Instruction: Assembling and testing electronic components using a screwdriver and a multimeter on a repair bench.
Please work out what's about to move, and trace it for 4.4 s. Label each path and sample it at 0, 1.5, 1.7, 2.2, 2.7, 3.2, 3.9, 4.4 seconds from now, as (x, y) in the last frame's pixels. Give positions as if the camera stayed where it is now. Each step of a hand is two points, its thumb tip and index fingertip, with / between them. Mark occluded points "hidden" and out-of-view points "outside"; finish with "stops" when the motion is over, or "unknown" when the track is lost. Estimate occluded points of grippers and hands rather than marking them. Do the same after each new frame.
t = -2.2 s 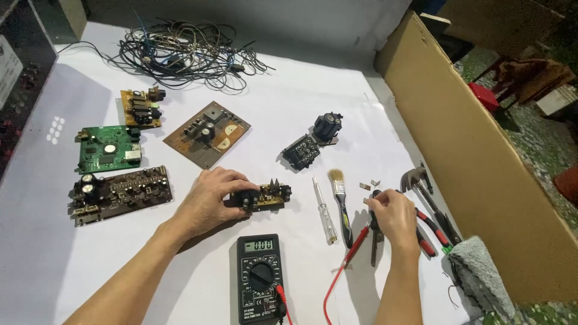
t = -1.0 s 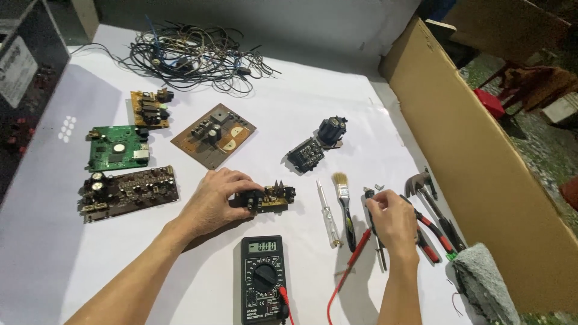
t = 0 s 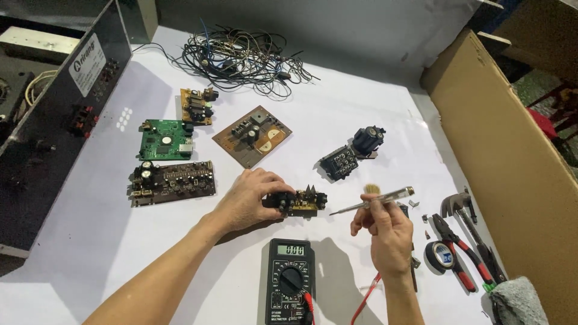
clear-handled tester screwdriver: (375, 200) (359, 217) (361, 216) (361, 218) (359, 221) (360, 218) (361, 218) (370, 218)
right hand: (376, 202)/(362, 197) (346, 217)/(350, 208) (345, 213)/(356, 213) (346, 216)/(351, 209) (344, 221)/(344, 212) (343, 215)/(349, 210) (342, 212)/(351, 212) (359, 217)/(357, 210)

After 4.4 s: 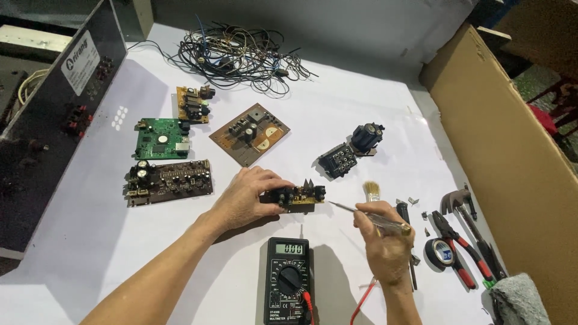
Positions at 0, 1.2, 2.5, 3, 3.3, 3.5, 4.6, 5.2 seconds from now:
clear-handled tester screwdriver: (369, 217) (357, 221) (360, 216) (359, 215) (358, 212) (360, 211) (364, 217) (337, 225)
right hand: (359, 215)/(356, 209) (344, 221)/(340, 213) (340, 213)/(347, 210) (348, 214)/(341, 206) (350, 212)/(353, 201) (348, 211)/(362, 209) (360, 216)/(361, 213) (331, 230)/(329, 218)

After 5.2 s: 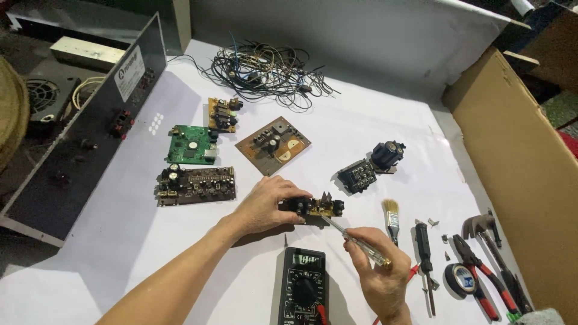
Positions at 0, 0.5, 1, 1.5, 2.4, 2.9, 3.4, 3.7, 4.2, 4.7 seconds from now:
clear-handled tester screwdriver: (356, 240) (352, 241) (349, 240) (345, 244) (347, 241) (349, 239) (344, 241) (349, 239) (339, 241) (334, 242)
right hand: (350, 244)/(348, 232) (344, 245)/(343, 232) (343, 244)/(339, 231) (338, 248)/(333, 236) (339, 247)/(337, 235) (337, 241)/(343, 233) (335, 244)/(337, 231) (345, 243)/(345, 233) (335, 248)/(335, 237) (330, 250)/(328, 238)

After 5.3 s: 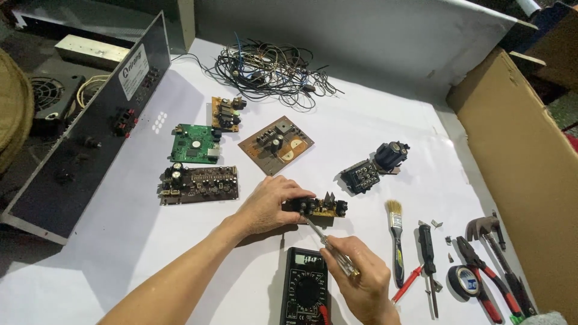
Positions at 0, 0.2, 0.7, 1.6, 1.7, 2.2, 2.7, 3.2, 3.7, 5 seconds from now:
clear-handled tester screwdriver: (332, 246) (333, 247) (329, 252) (330, 240) (322, 237) (344, 231) (346, 232) (345, 232) (329, 236) (334, 236)
right hand: (321, 255)/(327, 240) (320, 250)/(332, 245) (324, 255)/(318, 246) (338, 248)/(343, 229) (335, 246)/(332, 238) (356, 242)/(361, 234) (354, 241)/(361, 231) (350, 242)/(361, 233) (337, 255)/(336, 241) (343, 252)/(352, 241)

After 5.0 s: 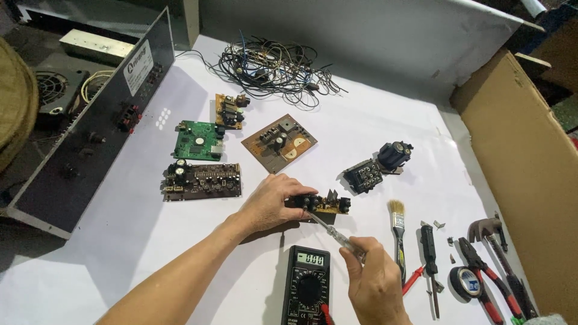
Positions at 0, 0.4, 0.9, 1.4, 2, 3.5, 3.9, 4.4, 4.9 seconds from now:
clear-handled tester screwdriver: (337, 236) (326, 229) (351, 226) (347, 229) (347, 231) stops
right hand: (346, 251)/(354, 240) (328, 248)/(347, 253) (366, 244)/(369, 233) (364, 246)/(366, 235) (361, 245)/(363, 235) (345, 247)/(352, 237) (342, 247)/(359, 229) (342, 247)/(362, 227) (347, 247)/(366, 225)

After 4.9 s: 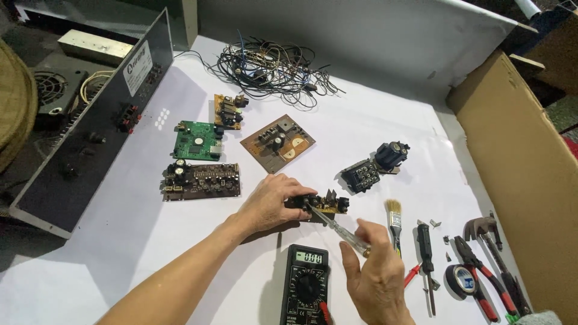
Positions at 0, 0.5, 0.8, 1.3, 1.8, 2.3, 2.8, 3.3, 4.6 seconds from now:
clear-handled tester screwdriver: (341, 231) (342, 232) (341, 230) (338, 230) (354, 234) (349, 235) (349, 234) (350, 236) (344, 236)
right hand: (345, 245)/(364, 224) (344, 247)/(361, 228) (348, 243)/(364, 250) (344, 245)/(358, 253) (356, 244)/(365, 238) (353, 244)/(356, 237) (352, 246)/(352, 238) (355, 246)/(354, 240) (341, 247)/(354, 234)

